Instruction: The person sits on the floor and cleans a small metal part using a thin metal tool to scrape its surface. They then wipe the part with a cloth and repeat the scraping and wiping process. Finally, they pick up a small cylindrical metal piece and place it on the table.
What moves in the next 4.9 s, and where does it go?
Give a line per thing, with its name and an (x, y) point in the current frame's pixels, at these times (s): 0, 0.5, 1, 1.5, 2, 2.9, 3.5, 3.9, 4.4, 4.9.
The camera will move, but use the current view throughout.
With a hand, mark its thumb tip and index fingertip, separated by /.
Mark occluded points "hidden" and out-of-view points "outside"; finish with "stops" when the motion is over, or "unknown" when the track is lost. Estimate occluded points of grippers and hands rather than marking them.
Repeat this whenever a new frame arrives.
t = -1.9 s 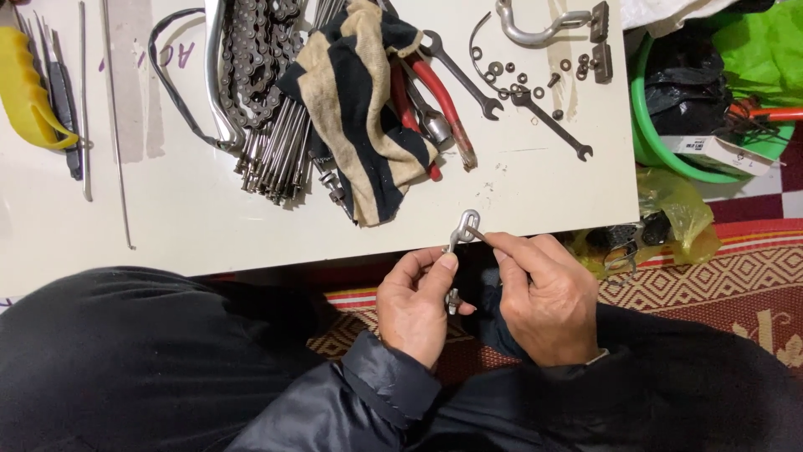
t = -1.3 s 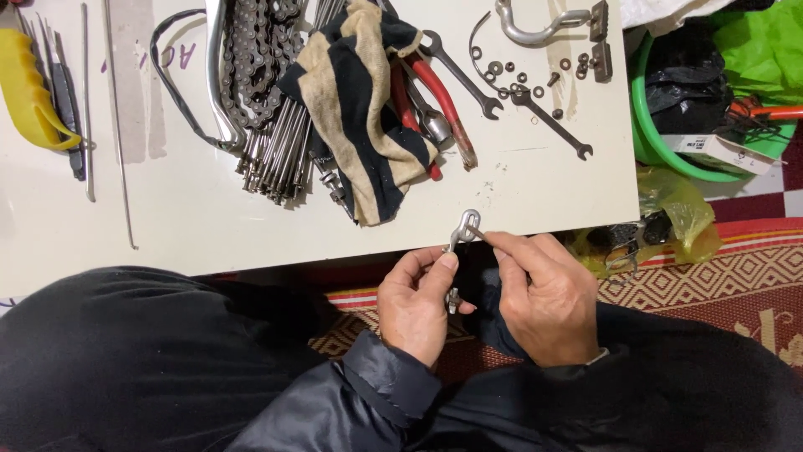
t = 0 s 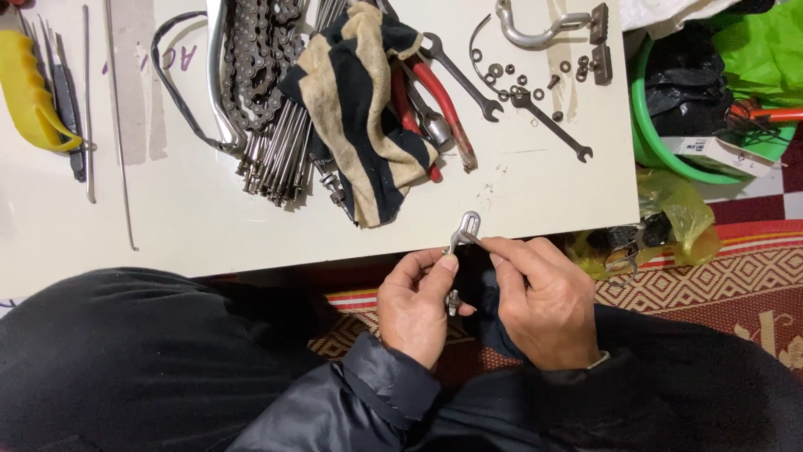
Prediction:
silver slotted brake arm: (455, 245) (455, 245) (456, 245) (455, 245) (454, 245) (453, 246) (453, 245) (465, 243) (465, 250) (458, 262)
small orange-handled screwdriver: (508, 262) (507, 261) (508, 263) (498, 269) (496, 270) (501, 266) (505, 264) (516, 259) (526, 269) (514, 276)
left hand: (448, 263)/(451, 257) (448, 264)/(452, 257) (448, 263)/(451, 257) (449, 264)/(452, 258) (449, 265)/(453, 259) (448, 263)/(453, 259) (448, 263)/(452, 257) (457, 266)/(461, 255) (459, 267)/(467, 265) (447, 265)/(462, 254)
right hand: (498, 261)/(485, 237) (498, 260)/(486, 238) (500, 260)/(489, 240) (487, 271)/(479, 244) (483, 273)/(476, 249) (486, 263)/(482, 237) (490, 263)/(484, 238) (513, 255)/(512, 231) (529, 261)/(522, 240) (509, 280)/(502, 257)

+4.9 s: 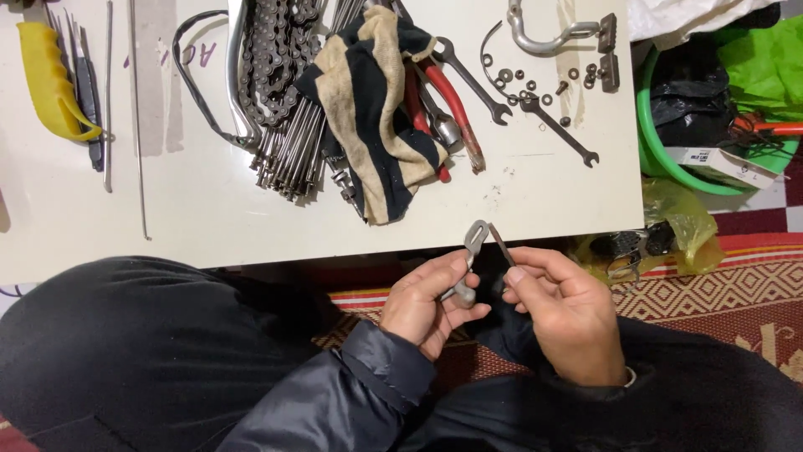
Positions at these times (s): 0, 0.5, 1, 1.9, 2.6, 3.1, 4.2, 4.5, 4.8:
small orange-handled screwdriver: (521, 279) (520, 281) (521, 279) (511, 270) (510, 276) (508, 276) (523, 262) (507, 270) (520, 268)
left hand: (453, 266)/(468, 256) (445, 258)/(461, 253) (447, 255)/(457, 260) (449, 253)/(458, 256) (450, 253)/(458, 257) (448, 252)/(457, 255) (447, 251)/(458, 256) (456, 258)/(472, 265) (445, 239)/(470, 254)
right hand: (515, 282)/(508, 260) (508, 277)/(503, 258) (512, 273)/(506, 253) (497, 267)/(492, 243) (494, 271)/(487, 246) (493, 272)/(486, 247) (513, 258)/(509, 235) (493, 262)/(476, 256) (495, 248)/(490, 255)

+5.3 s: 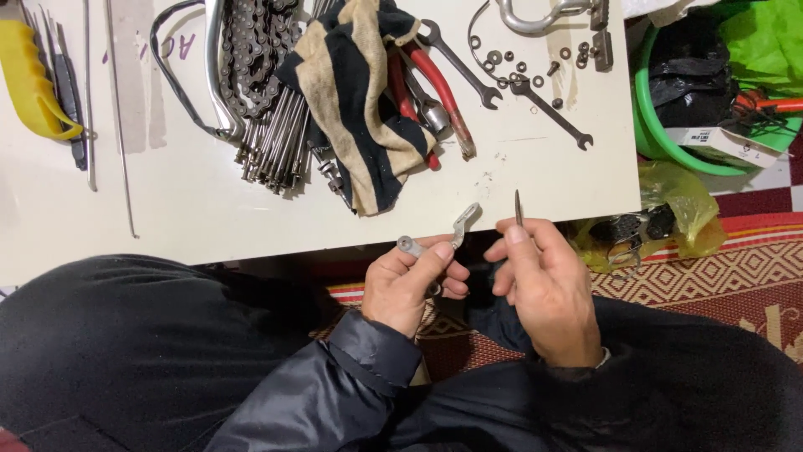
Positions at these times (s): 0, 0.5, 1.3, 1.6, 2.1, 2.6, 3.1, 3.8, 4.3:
small orange-handled screwdriver: (526, 256) (519, 261) (512, 257) (509, 265) (509, 266) (521, 253) (519, 254) (513, 261) (513, 262)
left hand: (442, 247)/(449, 241) (436, 242)/(451, 242) (431, 234)/(429, 259) (430, 235)/(444, 255) (433, 235)/(448, 245) (430, 233)/(442, 258) stops
right hand: (514, 225)/(495, 232) (500, 253)/(501, 239) (493, 238)/(485, 237) (493, 257)/(488, 245) (495, 258)/(487, 240) (509, 244)/(505, 226) (508, 244)/(502, 228) (500, 250)/(495, 232) (497, 252)/(490, 236)

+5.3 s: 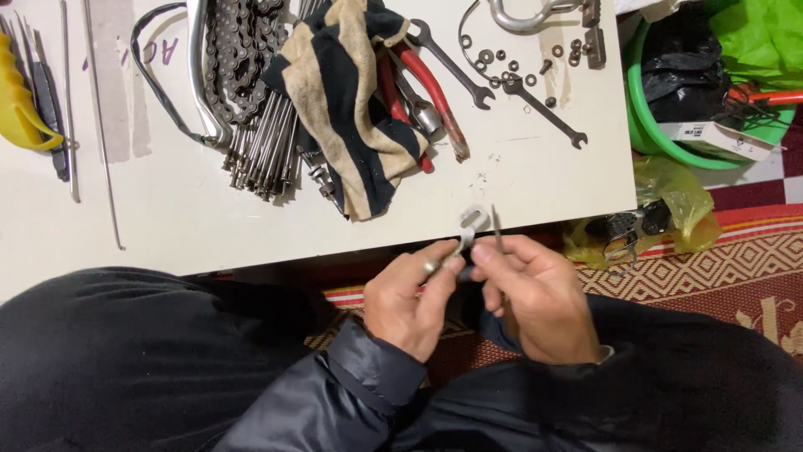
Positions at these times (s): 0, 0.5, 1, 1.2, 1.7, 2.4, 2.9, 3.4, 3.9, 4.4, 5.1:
silver slotted brake arm: (459, 247) (465, 262) (443, 259) (441, 258) (435, 256) (433, 260) (429, 259) (429, 258) (428, 259) (431, 259) (440, 252)
small orange-handled screwdriver: (502, 265) (508, 265) (524, 254) (523, 259) (507, 258) (509, 255) (510, 256) (508, 256) (506, 256) (503, 263) (494, 267)
left hand: (453, 270)/(451, 246) (476, 300)/(472, 239) (475, 293)/(441, 236) (476, 290)/(439, 235) (472, 289)/(429, 242) (460, 289)/(429, 239) (459, 293)/(426, 241) (457, 293)/(423, 242) (456, 294)/(423, 244) (460, 294)/(426, 242) (456, 289)/(426, 237)
right hand: (488, 257)/(471, 250) (484, 254)/(471, 237) (530, 231)/(500, 229) (502, 254)/(499, 234) (484, 248)/(482, 230) (489, 242)/(483, 228) (490, 245)/(481, 232) (492, 246)/(486, 232) (491, 245)/(484, 232) (487, 260)/(476, 239) (478, 261)/(471, 242)

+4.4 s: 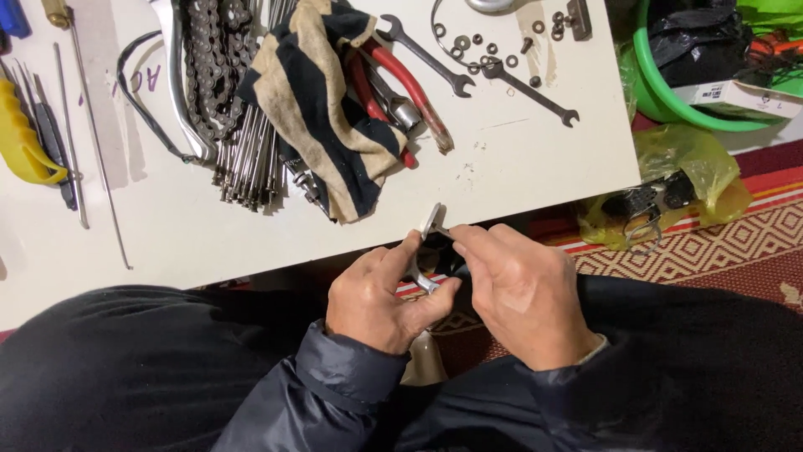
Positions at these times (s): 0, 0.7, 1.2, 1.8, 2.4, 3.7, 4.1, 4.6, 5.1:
silver slotted brake arm: (417, 255) (426, 247) (426, 244) (427, 246) (426, 247) (418, 260) (420, 262) (403, 256) (364, 220)
small orange-handled screwdriver: (482, 255) (467, 260) (465, 267) (469, 267) (471, 270) (505, 247) (491, 259) (494, 253) (568, 183)
left hand: (448, 288)/(411, 238) (445, 283)/(411, 233) (441, 284)/(410, 234) (433, 281)/(410, 235) (431, 279)/(409, 233) (439, 290)/(434, 247) (447, 298)/(432, 245) (434, 287)/(404, 232) (381, 248)/(361, 214)
right hand: (467, 252)/(452, 232) (458, 254)/(450, 235) (456, 261)/(450, 243) (461, 257)/(455, 239) (461, 262)/(455, 243) (496, 242)/(495, 221) (485, 258)/(486, 239) (488, 254)/(485, 237) (560, 175)/(557, 164)

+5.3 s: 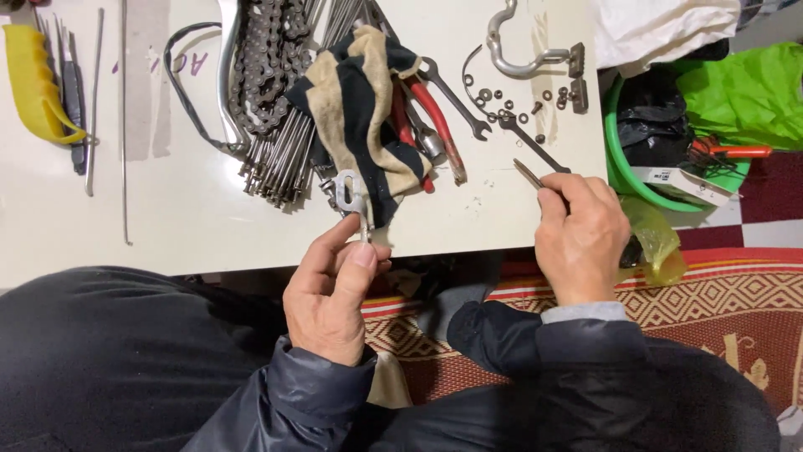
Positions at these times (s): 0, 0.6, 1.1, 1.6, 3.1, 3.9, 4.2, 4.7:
silver slotted brake arm: (361, 223) (335, 215) (327, 213) (322, 213) (327, 209) (341, 215) (386, 226) (452, 281)
black and beige striped cloth: (360, 123) (360, 123) (361, 104) (372, 103) (492, 223) (657, 197) (666, 190) (499, 240)
left hand: (367, 251)/(355, 221) (344, 253)/(335, 215) (332, 253)/(326, 214) (332, 253)/(326, 213) (324, 246)/(320, 208) (340, 251)/(332, 214) (382, 262)/(381, 222) (458, 316)/(462, 272)
right hand: (544, 190)/(541, 182) (399, 186)/(435, 148) (364, 158)/(377, 145) (399, 109)/(402, 106) (485, 245)/(496, 186) (637, 193)/(675, 140) (667, 196)/(700, 147) (478, 242)/(469, 202)

